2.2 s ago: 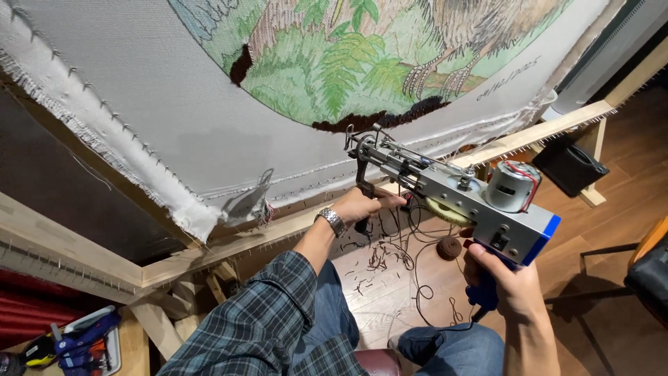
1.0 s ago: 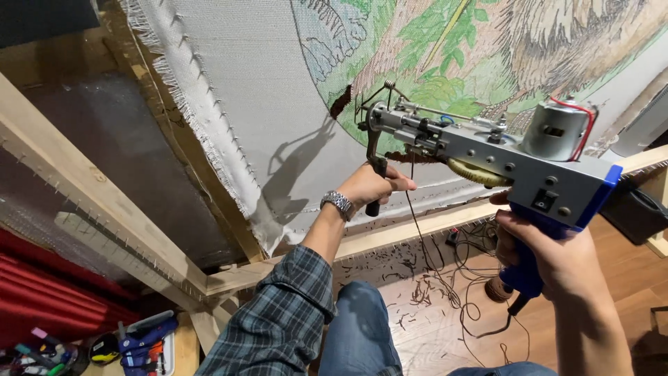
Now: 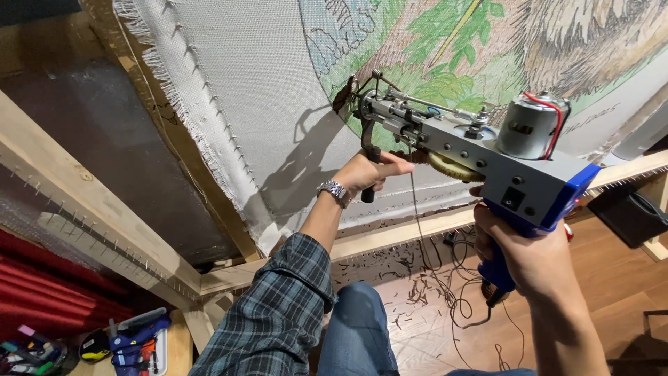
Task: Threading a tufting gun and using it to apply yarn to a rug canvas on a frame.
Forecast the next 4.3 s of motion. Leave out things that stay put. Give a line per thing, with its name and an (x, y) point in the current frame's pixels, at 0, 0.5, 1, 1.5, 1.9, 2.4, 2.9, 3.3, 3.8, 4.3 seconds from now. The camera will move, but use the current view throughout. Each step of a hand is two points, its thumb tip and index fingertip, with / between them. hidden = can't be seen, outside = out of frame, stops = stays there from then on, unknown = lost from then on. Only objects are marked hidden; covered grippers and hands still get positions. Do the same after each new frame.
silver and blue tufting gun: (496, 167) (473, 158) (522, 187) (511, 181) (473, 152) (478, 150) (487, 140) (527, 162) (555, 181) (521, 174)
dark brown yarn strand: (415, 207) (411, 188) (429, 201) (422, 201) (406, 184) (407, 176) (415, 170) (405, 196) (422, 210) (413, 210)
left hand: (411, 167)/(409, 170) (402, 148)/(404, 144) (403, 179)/(422, 167) (401, 168)/(405, 168) (398, 135)/(405, 140) (401, 133)/(404, 135) (405, 127)/(410, 127) (422, 148)/(430, 146) (437, 180)/(433, 184) (422, 179)/(419, 183)
right hand: (478, 209)/(476, 193) (457, 195)/(452, 186) (502, 231)/(495, 221) (492, 222)/(486, 216) (457, 192)/(450, 187) (463, 190)/(460, 189) (473, 182)/(470, 184) (512, 209)/(501, 196) (536, 231)/(524, 215) (508, 221)/(500, 208)

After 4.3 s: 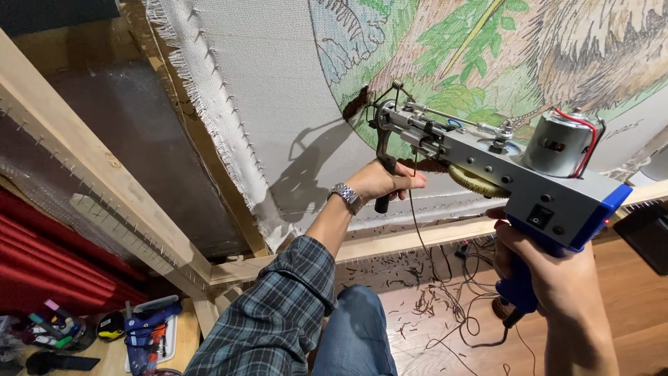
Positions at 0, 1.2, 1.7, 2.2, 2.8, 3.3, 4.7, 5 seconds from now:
silver and blue tufting gun: (519, 183) (488, 160) (489, 150) (494, 144) (534, 188) (581, 215) (535, 201) (533, 198)
dark brown yarn strand: (413, 214) (414, 188) (418, 182) (422, 190) (428, 200) (468, 202) (433, 214) (436, 214)
left hand: (424, 184)/(421, 188) (411, 148)/(410, 144) (409, 144)/(408, 137) (408, 138)/(410, 127) (433, 152)/(438, 153) (410, 135)/(403, 127) (430, 180)/(436, 172) (429, 185)/(426, 177)
right hand: (499, 227)/(494, 215) (471, 197)/(463, 187) (472, 192)/(465, 192) (474, 186)/(467, 185) (511, 227)/(504, 210) (560, 254)/(552, 238) (514, 245)/(508, 231) (512, 242)/(506, 232)

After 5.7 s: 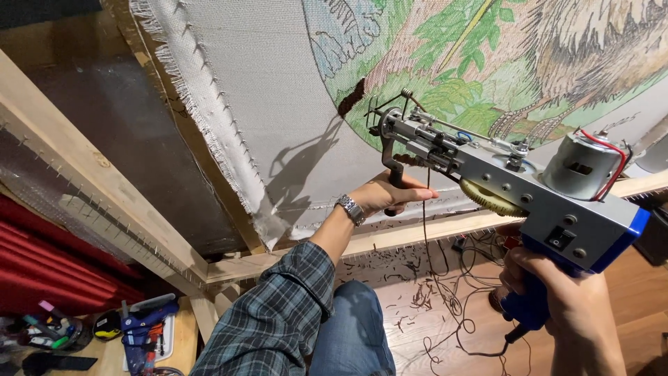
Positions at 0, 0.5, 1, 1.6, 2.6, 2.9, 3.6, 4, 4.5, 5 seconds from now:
silver and blue tufting gun: (538, 201) (530, 195) (513, 182) (470, 162) (488, 141) (501, 140) (563, 204) (600, 211) (563, 199) (528, 184)
dark brown yarn strand: (425, 219) (429, 216) (423, 210) (408, 191) hidden hidden (450, 206) (455, 219) (427, 220) (423, 210)
left hand: (431, 195)/(436, 197) (430, 193)/(415, 197) (424, 181)/(425, 179) (403, 151)/(403, 150) (407, 136)/(409, 124) (413, 135)/(416, 122) (437, 171)/(438, 145) (462, 191)/(469, 193) (436, 189)/(435, 193) (422, 173)/(427, 179)
right hand: (513, 251)/(515, 247) (508, 243)/(496, 229) (489, 229)/(482, 215) (452, 205)/(452, 193) (469, 184)/(464, 180) (480, 188)/(472, 181) (541, 253)/(530, 226) (578, 264)/(550, 239) (543, 253)/(523, 230) (509, 236)/(496, 218)

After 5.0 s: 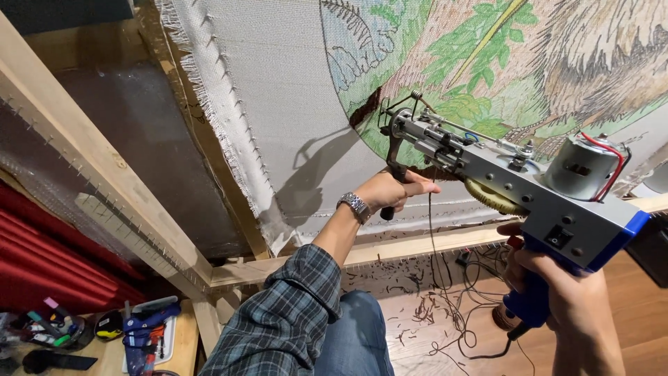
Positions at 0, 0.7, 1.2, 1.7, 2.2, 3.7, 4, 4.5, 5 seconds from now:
silver and blue tufting gun: (538, 201) (488, 166) (493, 166) (505, 156) (516, 144) (541, 193) (521, 178) (499, 154) (510, 143)
dark brown yarn strand: (431, 222) (421, 199) (421, 194) (426, 196) (440, 188) (433, 213) (434, 205) (454, 178) (428, 186)
left hand: (432, 186)/(436, 192) (414, 161)/(421, 160) (417, 151)/(420, 147) (419, 148)/(422, 139) (423, 141)/(427, 132) (442, 177)/(446, 178) (434, 162)/(435, 165) (421, 147)/(426, 142) (426, 139)/(431, 132)
right hand: (518, 251)/(505, 233) (471, 213)/(464, 198) (481, 208)/(476, 199) (486, 204)/(481, 197) (496, 197)/(491, 190) (525, 242)/(506, 219) (501, 225)/(493, 211) (480, 200)/(477, 197) (491, 192)/(486, 188)

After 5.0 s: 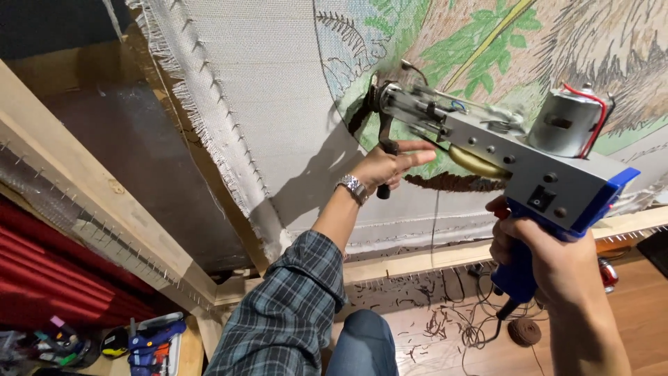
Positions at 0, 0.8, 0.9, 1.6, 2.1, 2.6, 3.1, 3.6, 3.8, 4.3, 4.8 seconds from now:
silver and blue tufting gun: (525, 164) (609, 210) (627, 219) (577, 214) (546, 195) (499, 173) (508, 175) (520, 163) (526, 163) (586, 204) (610, 219)
dark brown yarn strand: (436, 207) (460, 244) (456, 250) (460, 247) (452, 236) (431, 210) (435, 207) (449, 215) (455, 219) (471, 229) (464, 237)
left hand: (432, 158)/(438, 149) (468, 185)/(470, 198) (475, 197)/(474, 208) (456, 197)/(463, 193) (445, 187)/(451, 181) (426, 161)/(429, 158) (427, 161)/(430, 154) (428, 155)/(431, 147) (430, 155)/(433, 145) (464, 183)/(472, 180) (470, 203)/(470, 201)
right hand: (506, 220)/(500, 215) (593, 287)/(575, 264) (609, 301)/(591, 276) (569, 296)/(561, 278) (540, 273)/(536, 258) (494, 230)/(491, 215) (500, 229)/(494, 216) (508, 224)/(511, 207) (512, 226)/(519, 211) (570, 278)/(560, 247) (596, 298)/(566, 256)

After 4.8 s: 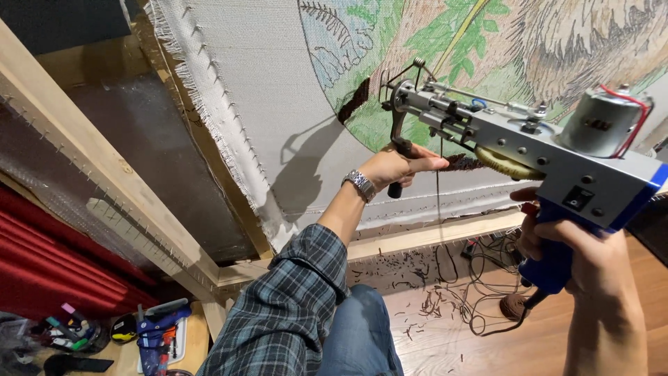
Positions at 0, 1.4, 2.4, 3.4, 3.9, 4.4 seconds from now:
silver and blue tufting gun: (553, 164) (469, 143) (488, 124) (550, 190) (551, 185) (523, 163)
dark brown yarn strand: (438, 195) (415, 178) hidden (430, 198) (421, 206) (414, 196)
left hand: (442, 163)/(444, 165) (407, 140)/(412, 139) (410, 123)/(414, 118) (443, 161)/(450, 165) (439, 174)/(439, 180) (431, 162)/(428, 167)
right hand: (539, 227)/(517, 197) (458, 192)/(458, 184) (475, 182)/(469, 168) (537, 227)/(522, 220) (539, 226)/(515, 211) (511, 201)/(493, 199)

